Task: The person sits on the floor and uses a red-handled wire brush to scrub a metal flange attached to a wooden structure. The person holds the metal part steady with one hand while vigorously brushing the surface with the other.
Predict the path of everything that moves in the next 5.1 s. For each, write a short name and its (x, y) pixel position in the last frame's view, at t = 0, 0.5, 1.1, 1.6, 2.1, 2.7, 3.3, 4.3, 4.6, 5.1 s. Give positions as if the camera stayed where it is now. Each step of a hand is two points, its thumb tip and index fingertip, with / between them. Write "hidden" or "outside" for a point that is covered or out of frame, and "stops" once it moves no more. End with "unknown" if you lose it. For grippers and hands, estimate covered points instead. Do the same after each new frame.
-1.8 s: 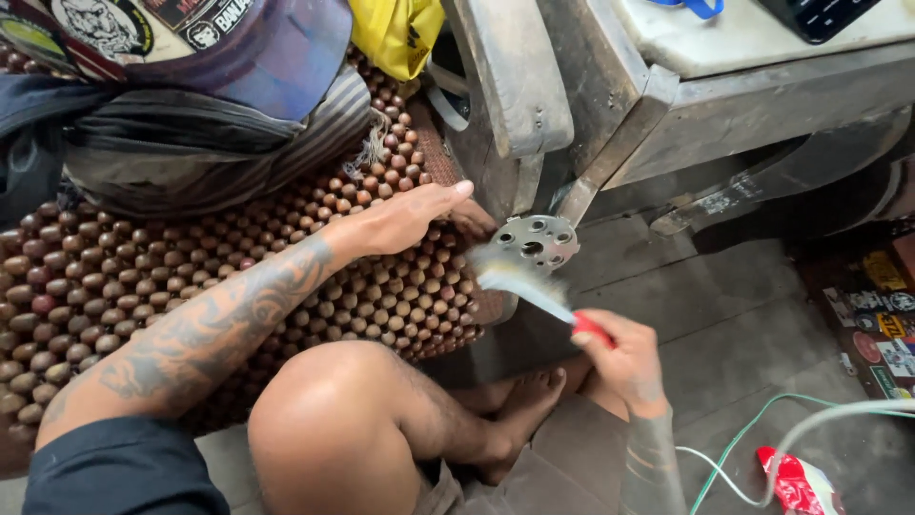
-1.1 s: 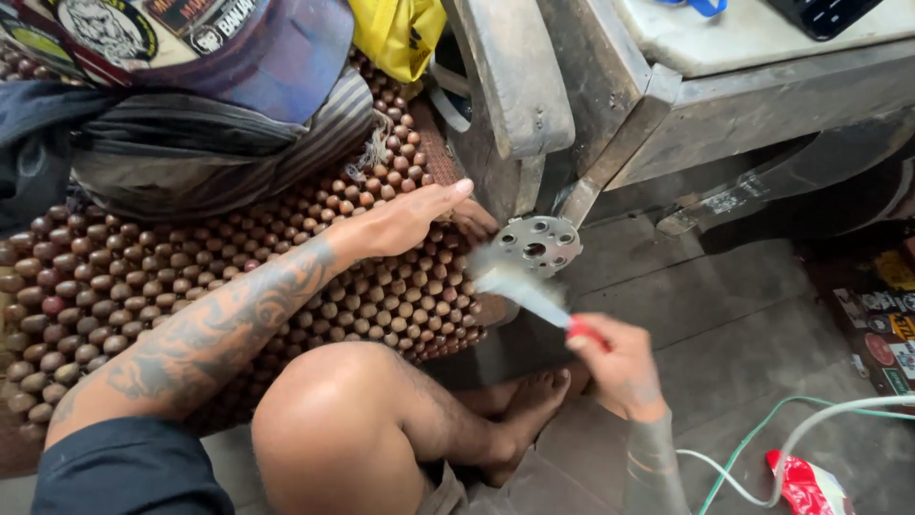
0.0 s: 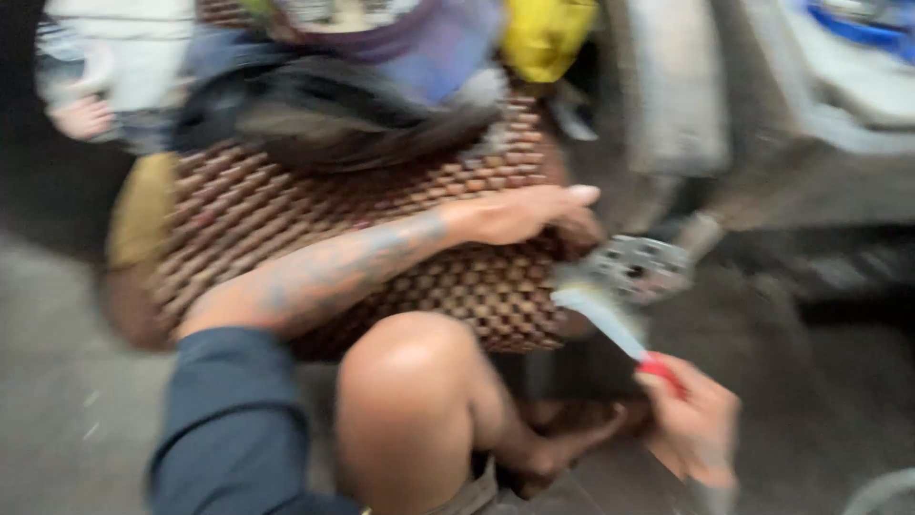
red-handled wire brush: (616, 328) (623, 329) (640, 325) (629, 327) (622, 325) (625, 324) (699, 303) (681, 312) (696, 305) (720, 318)
right hand: (645, 377)/(645, 360) (649, 372)/(653, 351) (665, 371)/(664, 351) (655, 373)/(653, 360) (646, 373)/(649, 355) (651, 373)/(655, 354) (699, 363)/(682, 359) (678, 371)/(674, 361) (704, 368)/(687, 360) (706, 375)/(704, 367)

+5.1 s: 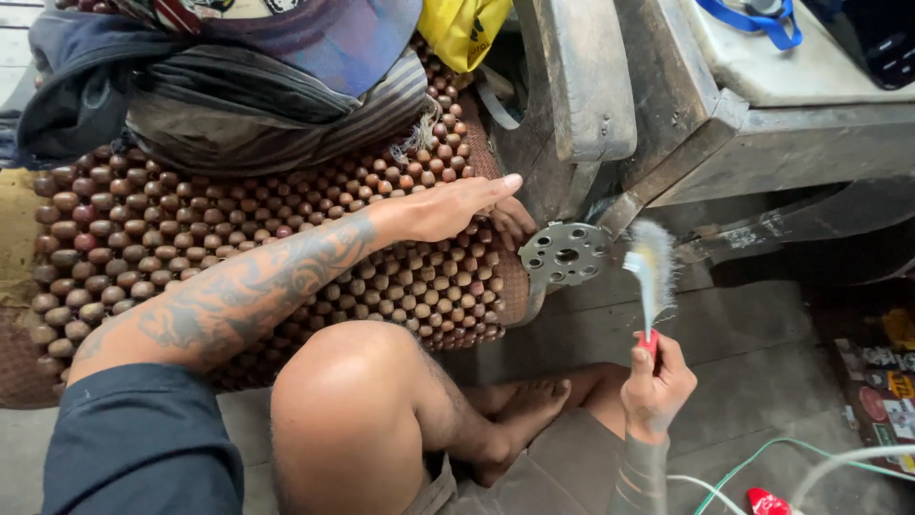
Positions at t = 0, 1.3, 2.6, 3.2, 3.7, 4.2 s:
red-handled wire brush: (650, 290) (576, 297) (745, 365) (648, 250) (654, 269) (642, 244)
left hand: (519, 177)/(537, 237) (519, 175)/(535, 232) (514, 183)/(520, 240) (517, 198)/(528, 238) (515, 190)/(530, 235) (519, 188)/(532, 232)
right hand: (641, 346)/(639, 338) (603, 345)/(602, 332) (690, 405)/(666, 394) (609, 301)/(598, 315) (610, 314)/(599, 331) (606, 298)/(603, 316)

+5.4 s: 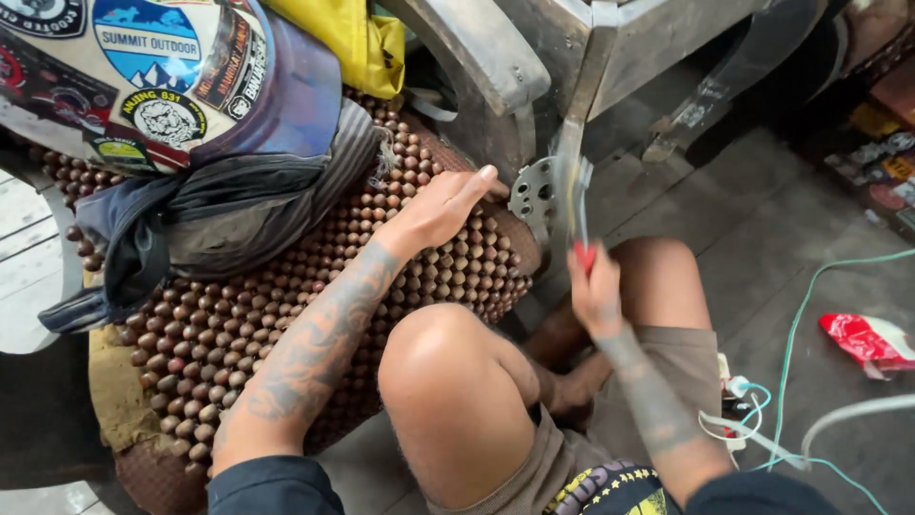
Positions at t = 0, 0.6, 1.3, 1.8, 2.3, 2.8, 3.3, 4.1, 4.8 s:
red-handled wire brush: (576, 200) (562, 218) (568, 265) (563, 240) (561, 167) (551, 186) (550, 236) (531, 196) (534, 207)
left hand: (487, 166)/(509, 193) (483, 167)/(510, 196) (475, 168)/(506, 200) (479, 167)/(510, 194) (481, 169)/(513, 192) (480, 177)/(505, 188) (460, 242)/(476, 214) (419, 316)/(402, 261) (406, 324)/(396, 258)
right hand: (576, 250)/(582, 268) (566, 256)/(575, 274) (572, 312)/(579, 329) (565, 280)/(575, 294) (568, 221)/(578, 235) (565, 231)/(572, 234) (580, 285)/(582, 279) (563, 242)/(568, 241) (565, 247)/(567, 244)

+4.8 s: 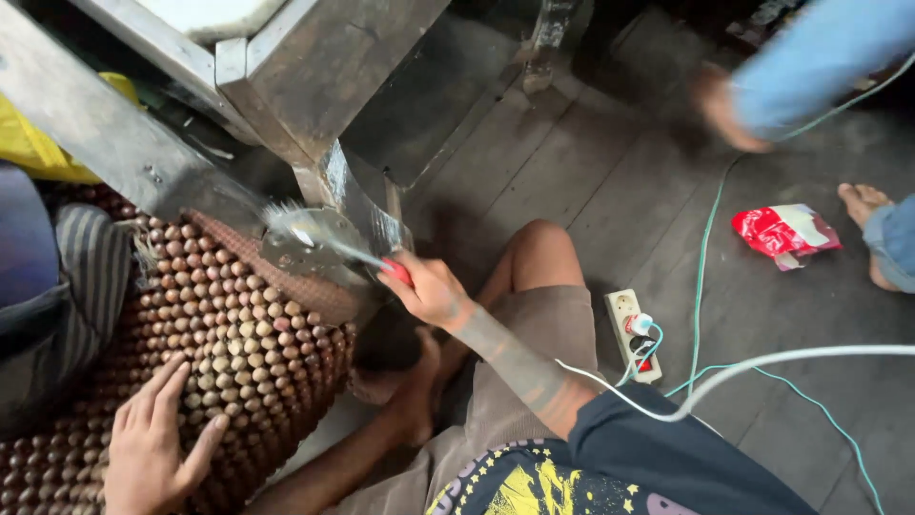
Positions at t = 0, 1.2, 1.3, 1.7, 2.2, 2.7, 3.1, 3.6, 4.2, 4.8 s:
red-handled wire brush: (340, 246) (350, 204) (363, 227) (402, 254) (454, 268) (401, 261) (371, 210) (441, 308) (469, 215) (372, 172)
left hand: (219, 424)/(183, 365) (200, 343)/(199, 309) (216, 314)/(225, 285) (246, 270)/(268, 258) (218, 265)/(236, 245) (222, 268)/(237, 247) (248, 268)/(254, 244) (271, 266)/(264, 253) (268, 270)/(256, 256) (267, 267)/(266, 273)
right hand: (384, 278)/(394, 268) (370, 253)/(385, 266) (378, 269)/(399, 275) (421, 291)/(441, 296) (466, 300)/(483, 305) (413, 294)/(430, 303) (383, 257)/(403, 269) (470, 335)/(455, 332) (449, 284)/(459, 264) (359, 244)/(383, 212)

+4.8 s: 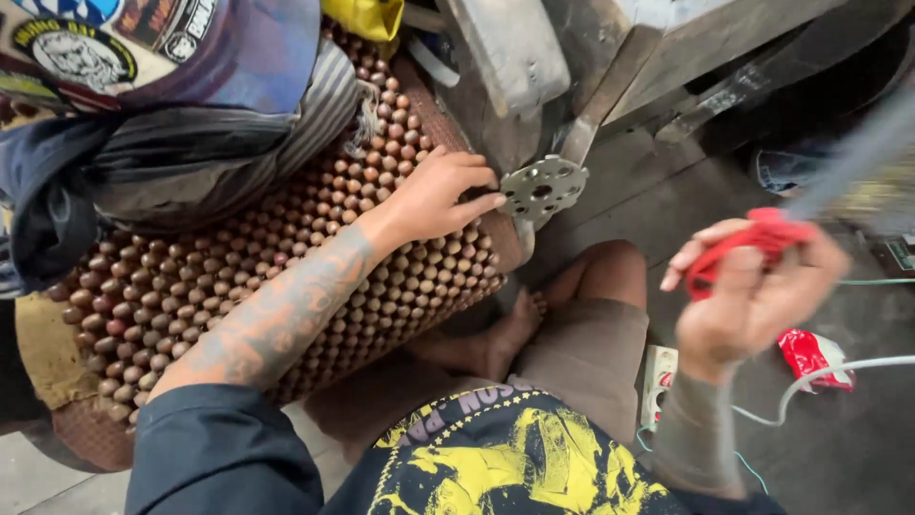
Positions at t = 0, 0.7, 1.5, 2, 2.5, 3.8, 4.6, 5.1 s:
red-handled wire brush: (829, 186) (598, 191) (561, 254) (580, 165) (570, 189) (574, 193) (584, 149) (554, 200)
right hand: (754, 237)/(773, 218) (605, 256)/(621, 236) (541, 320)/(537, 301) (562, 234)/(558, 237) (571, 247)/(553, 260) (575, 254)/(560, 267) (579, 220)/(559, 230) (561, 256)/(546, 276)

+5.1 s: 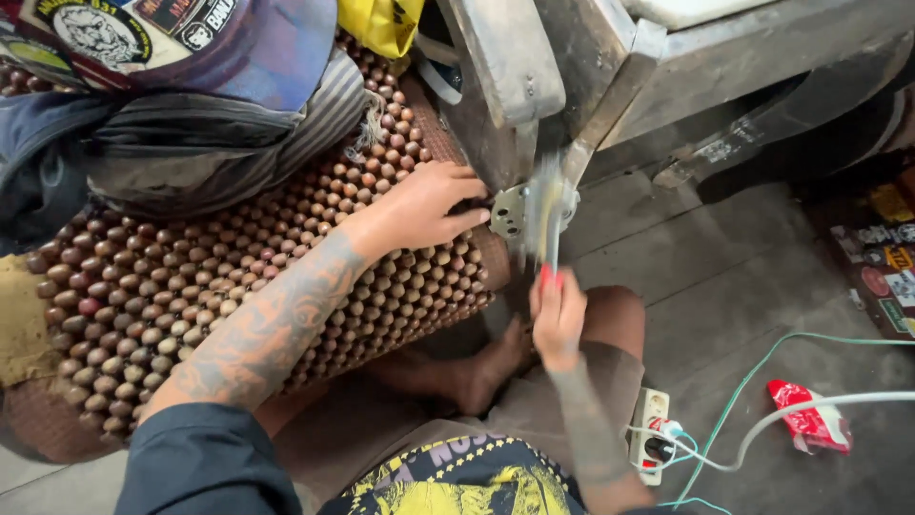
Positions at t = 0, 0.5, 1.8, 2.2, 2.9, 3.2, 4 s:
red-handled wire brush: (549, 222) (559, 301) (548, 304) (606, 160) (584, 162) (557, 302) (559, 285)
right hand: (553, 277)/(537, 298) (559, 344)/(546, 361) (548, 349)/(539, 360) (583, 232)/(570, 239) (569, 244)/(558, 255) (554, 343)/(547, 354) (553, 330)/(549, 342)

